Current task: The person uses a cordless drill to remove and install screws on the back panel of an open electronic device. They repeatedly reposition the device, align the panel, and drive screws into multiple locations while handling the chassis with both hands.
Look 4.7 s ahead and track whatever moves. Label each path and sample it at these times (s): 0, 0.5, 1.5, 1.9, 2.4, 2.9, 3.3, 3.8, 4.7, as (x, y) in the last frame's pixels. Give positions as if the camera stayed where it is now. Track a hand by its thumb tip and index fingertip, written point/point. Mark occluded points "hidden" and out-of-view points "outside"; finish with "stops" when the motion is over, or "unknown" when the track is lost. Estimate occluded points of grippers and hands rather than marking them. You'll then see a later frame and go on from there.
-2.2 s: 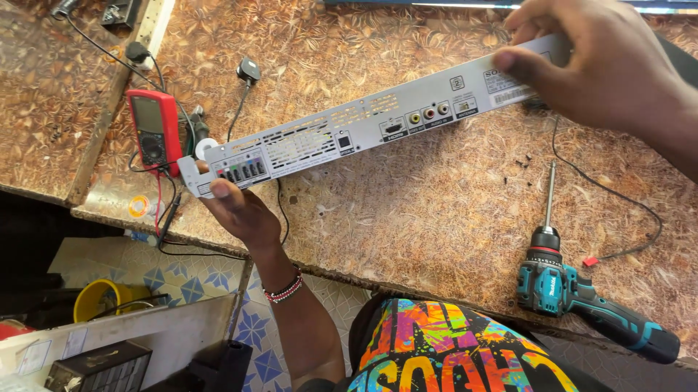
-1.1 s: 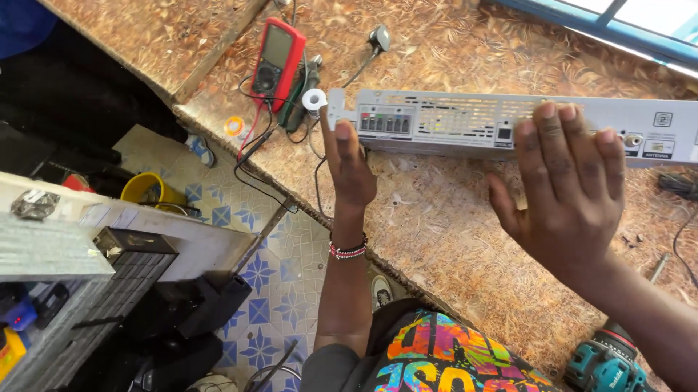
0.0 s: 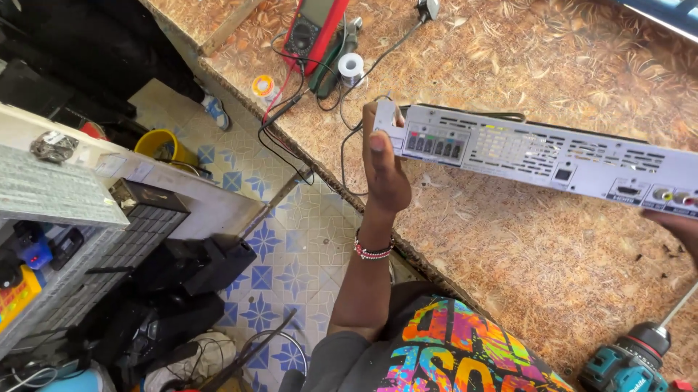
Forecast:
open silver Sony DVD player chassis: (562, 161) (528, 215) (473, 170) stops
teal Makita cordless drill: (627, 368) (627, 368) (627, 368) (627, 368) (641, 375) outside outside outside outside
left hand: (370, 133)/(400, 116) (368, 244)/(373, 201) (419, 231)/(401, 212) (675, 289)/(694, 289) (672, 279)/(677, 276) outside outside outside (620, 311)/(622, 310)

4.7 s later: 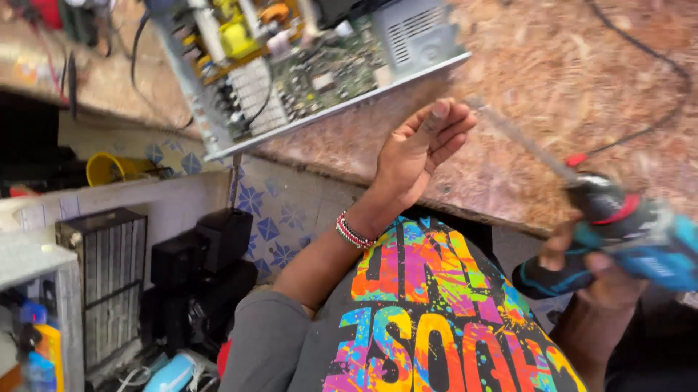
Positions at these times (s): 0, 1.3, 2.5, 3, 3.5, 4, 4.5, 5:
teal Makita cordless drill: (627, 242) (397, 269) (346, 272) (346, 277) (352, 279) (355, 312) (364, 312) (371, 309)
left hand: (440, 112)/(453, 108) (334, 167)/(343, 157) (259, 149)/(266, 153) (299, 129)/(278, 144) (245, 190)/(274, 186) (288, 180)/(304, 167) (291, 178)/(291, 160) (278, 187)/(289, 177)
right hand: (591, 263)/(570, 222) (375, 267)/(379, 250) (337, 264)/(343, 237) (336, 269)/(338, 242) (343, 270)/(347, 242) (343, 303)/(350, 272) (357, 303)/(359, 273) (361, 300)/(364, 270)

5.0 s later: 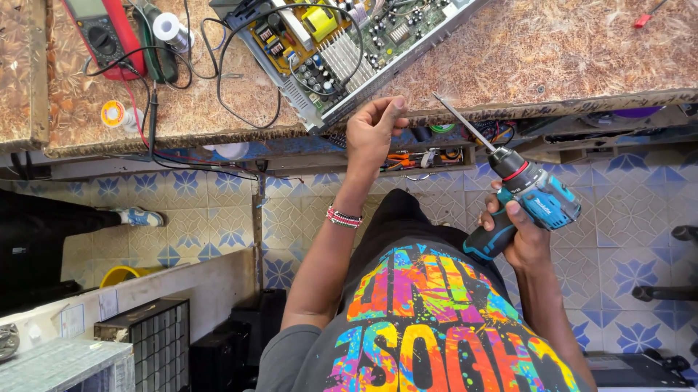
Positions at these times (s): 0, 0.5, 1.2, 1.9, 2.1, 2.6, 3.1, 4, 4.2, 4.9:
teal Makita cordless drill: (532, 196) (526, 198) (521, 207) (500, 176) (502, 175) (500, 173) stops
left hand: (403, 101)/(403, 101) (398, 101)/(403, 106) (403, 101)/(410, 102) (417, 96)/(419, 97) (420, 92)/(421, 96) (423, 93)/(422, 101) stops
right hand: (508, 206)/(493, 185) (510, 220)/(487, 185) (496, 227)/(481, 190) (495, 184)/(463, 168) (495, 182)/(463, 167) (499, 178)/(463, 165) stops

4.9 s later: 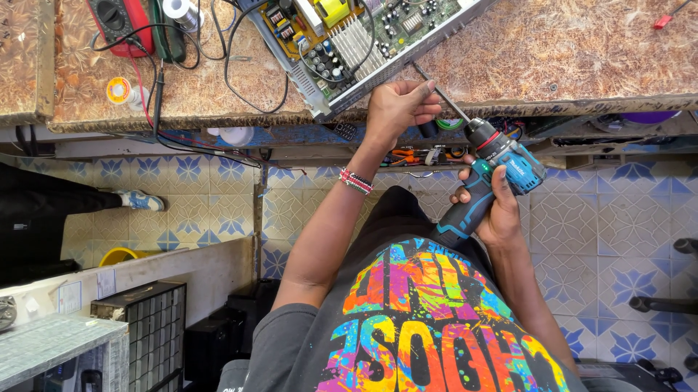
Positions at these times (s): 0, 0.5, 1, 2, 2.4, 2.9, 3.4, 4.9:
left hand: (433, 81)/(432, 90) (434, 82)/(433, 92) (437, 83)/(434, 93) (427, 83)/(430, 102) (407, 24)/(383, 59) (414, 32)/(389, 62) stops
right hand: (502, 170)/(466, 156) (497, 170)/(465, 156) (480, 173)/(463, 158) (478, 171)/(466, 155) (475, 170)/(467, 153) stops

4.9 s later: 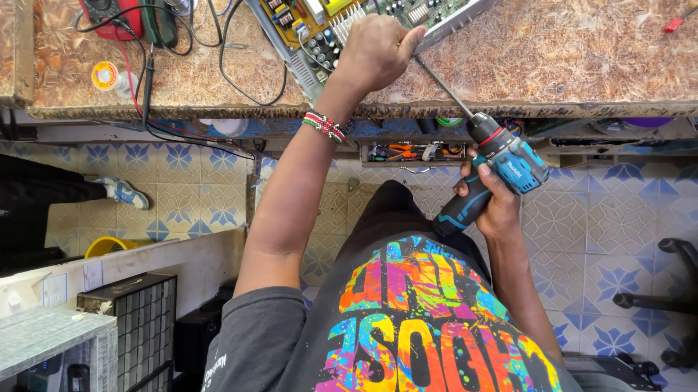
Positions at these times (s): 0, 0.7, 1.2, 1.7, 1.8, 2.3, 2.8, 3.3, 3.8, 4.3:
teal Makita cordless drill: (507, 160) (533, 222) (519, 225) (513, 226) (511, 226) (514, 223) (515, 229) (517, 221) (535, 191) (538, 163)
left hand: (425, 28)/(394, 58) (392, 171)/(400, 156) (360, 135)/(376, 121) (372, 136)/(389, 120) (374, 136)/(391, 121) (377, 136)/(392, 124) (383, 139)/(395, 129) (400, 117)/(418, 111) (456, 75)/(468, 71) (469, 57)/(476, 50)
right hand: (480, 168)/(477, 146) (498, 233)/(496, 210) (483, 239)/(475, 223) (477, 238)/(468, 228) (476, 237)/(468, 228) (482, 235)/(475, 222) (479, 240)/(472, 230) (483, 228)/(476, 217) (514, 204)/(496, 175) (524, 167)/(502, 147)

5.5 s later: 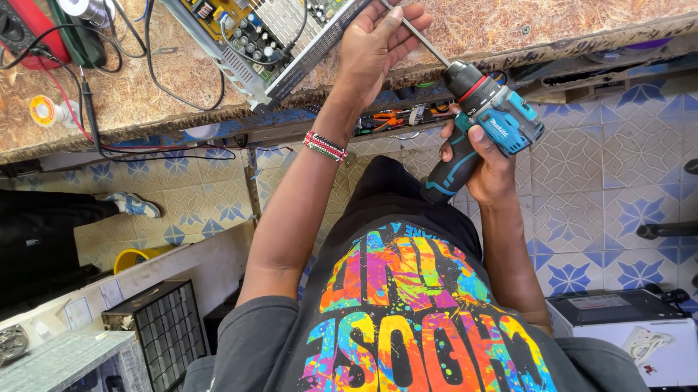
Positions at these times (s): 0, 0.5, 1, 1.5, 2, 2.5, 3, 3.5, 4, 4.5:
teal Makita cordless drill: (492, 120) (492, 119) (488, 122) (489, 119) (487, 118) (485, 105) (485, 99) (491, 114) (476, 103) (469, 109)
left hand: (397, 11)/(408, 3) (396, 10)/outside (394, 12)/(406, 3) (398, 13)/(411, 8) (400, 13)/(410, 7) (396, 6)/(406, 3) (385, 1)/outside outside (380, 2)/outside (396, 2)/(400, 8)
right hand: (473, 130)/(459, 103) (476, 129)/(460, 102) (469, 134)/(450, 110) (470, 130)/(456, 106) (468, 129)/(458, 99) (466, 114)/(447, 99) (458, 125)/(455, 99) (460, 142)/(462, 110) (438, 130)/(443, 104) (429, 122)/(436, 94)

